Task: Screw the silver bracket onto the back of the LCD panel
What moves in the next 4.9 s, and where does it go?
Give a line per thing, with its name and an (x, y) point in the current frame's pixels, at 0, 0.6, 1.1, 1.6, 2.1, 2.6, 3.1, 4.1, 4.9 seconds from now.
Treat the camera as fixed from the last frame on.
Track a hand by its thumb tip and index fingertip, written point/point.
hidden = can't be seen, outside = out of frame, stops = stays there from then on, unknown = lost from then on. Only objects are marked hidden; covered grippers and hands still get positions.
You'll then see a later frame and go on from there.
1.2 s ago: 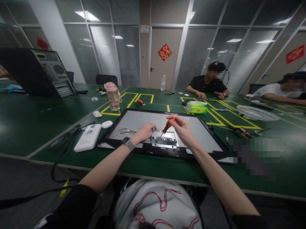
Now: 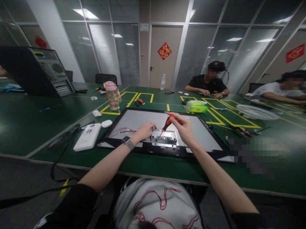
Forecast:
orange and black screwdriver: (164, 127) (164, 128) (165, 129) (165, 129) (164, 128) (166, 128) (166, 128) (173, 124) (177, 127)
right hand: (171, 119)/(168, 115) (170, 120)/(168, 117) (170, 121)/(167, 117) (169, 122)/(167, 118) (171, 121)/(167, 114) (172, 120)/(169, 113) (173, 119)/(170, 115) (178, 117)/(180, 110) (178, 120)/(178, 113)

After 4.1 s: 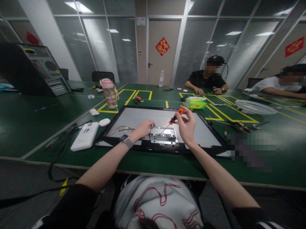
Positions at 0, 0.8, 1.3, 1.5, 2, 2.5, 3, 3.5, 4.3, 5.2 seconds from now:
orange and black screwdriver: (172, 121) (176, 124) (177, 123) (178, 122) (178, 122) (184, 121) (184, 123) (183, 123) (180, 125) (178, 124)
left hand: (150, 126)/(155, 128) (150, 126)/(155, 128) (162, 128)/(164, 128) (171, 140)/(171, 141) (169, 139)/(169, 141) (168, 139)/(168, 141) (169, 140)/(168, 142) (168, 140)/(168, 141) (160, 126)/(161, 127) (159, 125)/(159, 126)
right hand: (177, 113)/(179, 107) (177, 116)/(177, 110) (178, 116)/(178, 111) (178, 116)/(178, 110) (178, 115)/(179, 109) (186, 111)/(188, 106) (188, 113)/(191, 108) (186, 115)/(189, 110) (183, 118)/(184, 111) (181, 118)/(181, 111)

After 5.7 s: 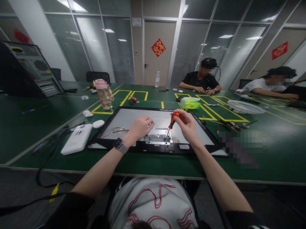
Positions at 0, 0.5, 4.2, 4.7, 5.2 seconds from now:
left hand: (153, 124)/(151, 125) (145, 126)/(147, 126) unknown

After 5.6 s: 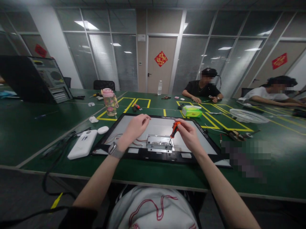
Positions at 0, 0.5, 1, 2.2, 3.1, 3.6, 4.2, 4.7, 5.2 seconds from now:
left hand: (149, 122)/(150, 123) (149, 131)/(148, 133) stops

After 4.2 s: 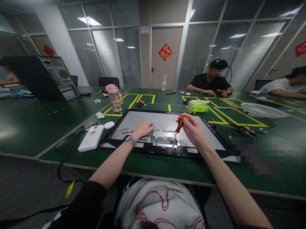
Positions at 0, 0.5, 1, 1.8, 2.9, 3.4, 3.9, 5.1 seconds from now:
left hand: (154, 126)/(153, 129) (154, 126)/(153, 129) (154, 126)/(153, 129) (154, 126)/(153, 129) (158, 120)/(156, 124) unknown

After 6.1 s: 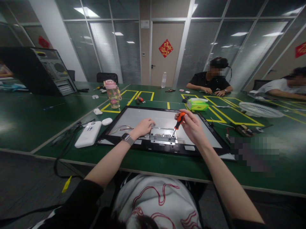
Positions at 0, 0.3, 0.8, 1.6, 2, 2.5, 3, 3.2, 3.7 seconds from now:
right hand: (185, 115)/(180, 112) (183, 116)/(178, 111) (181, 117)/(179, 111) (183, 117)/(180, 113) (183, 118)/(181, 116) (178, 119)/(178, 112) (182, 117)/(179, 110) (181, 117)/(179, 111) (185, 116)/(179, 112)

